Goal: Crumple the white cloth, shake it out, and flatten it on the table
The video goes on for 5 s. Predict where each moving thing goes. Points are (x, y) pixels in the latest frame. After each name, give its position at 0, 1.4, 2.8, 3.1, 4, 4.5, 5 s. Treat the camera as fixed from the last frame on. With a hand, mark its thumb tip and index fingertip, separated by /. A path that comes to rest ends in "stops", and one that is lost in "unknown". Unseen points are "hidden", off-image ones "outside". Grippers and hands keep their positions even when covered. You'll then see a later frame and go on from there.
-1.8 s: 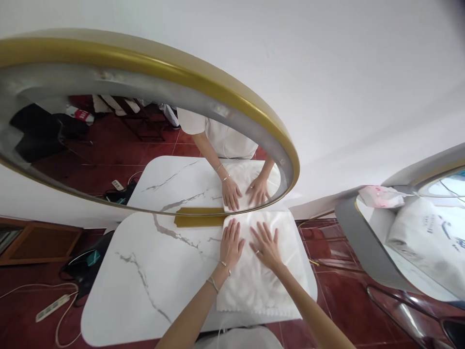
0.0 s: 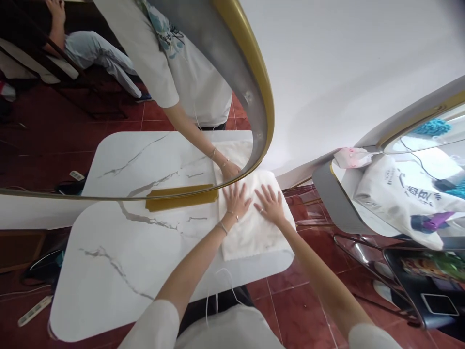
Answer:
white cloth: (254, 217) (213, 240) (116, 247) (113, 297) (159, 252) (183, 275) (199, 245)
left hand: (251, 199)/(245, 185) (197, 213)/(190, 201) (98, 234)/(89, 224) (91, 297)/(74, 288) (145, 239)/(136, 226) (171, 272)/(163, 256) (184, 227)/(178, 215)
right hand: (256, 204)/(255, 191) (213, 224)/(220, 208) (102, 234)/(103, 221) (102, 314)/(90, 290) (149, 256)/(146, 238) (181, 292)/(172, 272) (196, 240)/(187, 226)

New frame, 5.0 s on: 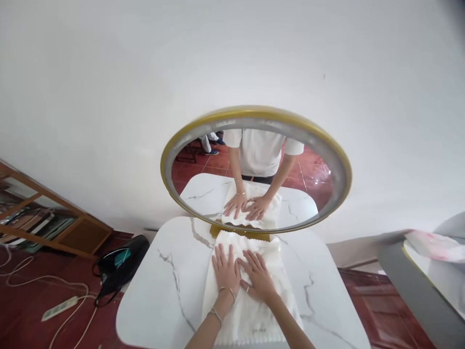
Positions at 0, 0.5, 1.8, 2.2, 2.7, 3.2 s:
white cloth: (246, 287) (289, 301) (313, 316) (320, 185) (301, 208) (281, 176)
left hand: (234, 260)/(232, 246) (276, 311)/(270, 287) (293, 254)/(302, 250) (344, 99)/(341, 105) (351, 184)/(333, 168) (310, 132)/(290, 123)
right hand: (243, 280)/(238, 260) (282, 326)/(281, 304) (388, 319)/(378, 306) (386, 174)/(374, 173) (333, 196)/(328, 191) (321, 149)/(315, 149)

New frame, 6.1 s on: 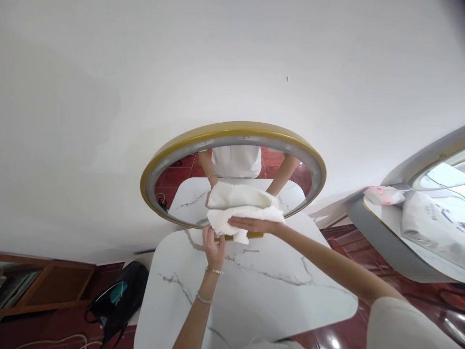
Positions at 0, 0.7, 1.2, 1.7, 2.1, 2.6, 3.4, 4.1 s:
white cloth: (241, 219) (279, 212) (285, 214) (304, 207) (286, 236) (285, 284) (279, 309) outside
left hand: (218, 232)/(219, 231) (249, 220)/(254, 217) (254, 228)/(259, 225) (274, 224)/(281, 214) (266, 257)/(274, 251) (275, 289)/(269, 289) (242, 294)/(240, 304) outside
right hand: (253, 213)/(248, 231) (278, 217)/(268, 216) (289, 216)/(278, 215) (317, 214)/(304, 200) (288, 256)/(280, 236) (288, 279)/(285, 283) (318, 293)/(321, 302) outside

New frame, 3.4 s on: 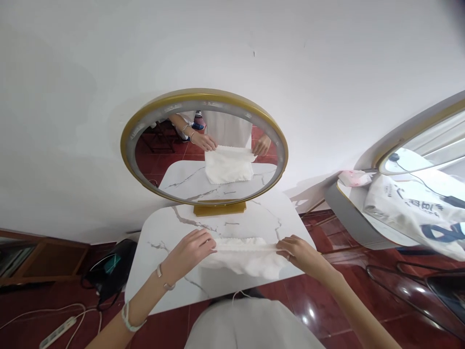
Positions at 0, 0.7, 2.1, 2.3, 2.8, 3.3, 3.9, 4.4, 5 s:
white cloth: (243, 259) (274, 282) (265, 228) (272, 225) (279, 240) (278, 231) (281, 248) (278, 250) (224, 252)
left hand: (212, 246)/(210, 254) (194, 284)/(185, 289) (255, 203)/(249, 200) (262, 200)/(256, 196) (275, 223)/(274, 209) (273, 213)/(272, 202) (284, 270)/(285, 251) (253, 219)/(258, 220) (221, 224)/(214, 213)
right hand: (278, 250)/(280, 257) (379, 311)/(365, 304) (256, 203)/(254, 199) (264, 198)/(263, 193) (285, 227)/(284, 214) (285, 220)/(283, 209) (293, 247)/(295, 232) (289, 233)/(292, 225) (230, 228)/(234, 214)

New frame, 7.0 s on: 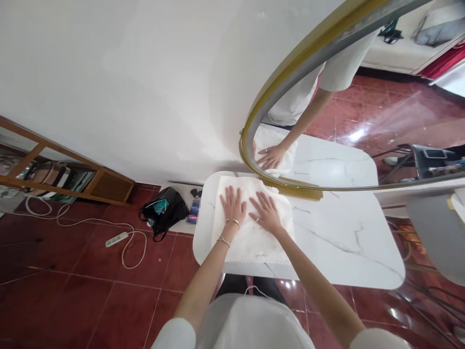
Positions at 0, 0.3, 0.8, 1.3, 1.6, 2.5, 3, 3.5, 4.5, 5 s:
white cloth: (251, 221) (259, 247) (277, 238) (304, 248) (317, 247) (324, 250) (340, 259) (336, 246) (276, 162) (267, 171)
left hand: (244, 203)/(239, 190) (252, 245)/(249, 226) (270, 234)/(268, 217) (294, 242)/(294, 224) (304, 240)/(304, 225) (293, 218)/(295, 210) (333, 234)/(347, 240) (257, 211)/(266, 213) (242, 139)/(232, 128) (239, 156)/(236, 148)
right hand: (250, 214)/(250, 199) (259, 246)/(261, 230) (275, 235)/(277, 219) (300, 243)/(306, 229) (314, 243)/(320, 229) (325, 244)/(327, 232) (356, 246)/(346, 239) (407, 212)/(397, 208) (282, 164)/(268, 168) unknown

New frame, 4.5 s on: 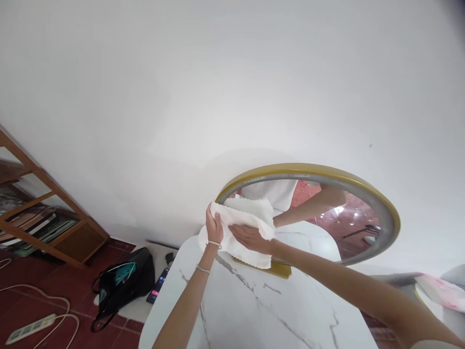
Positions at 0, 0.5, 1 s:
white cloth: (240, 233) (238, 240) (242, 215)
left hand: (215, 213)/(212, 203) (215, 224)/(216, 217) (221, 194)/(223, 194)

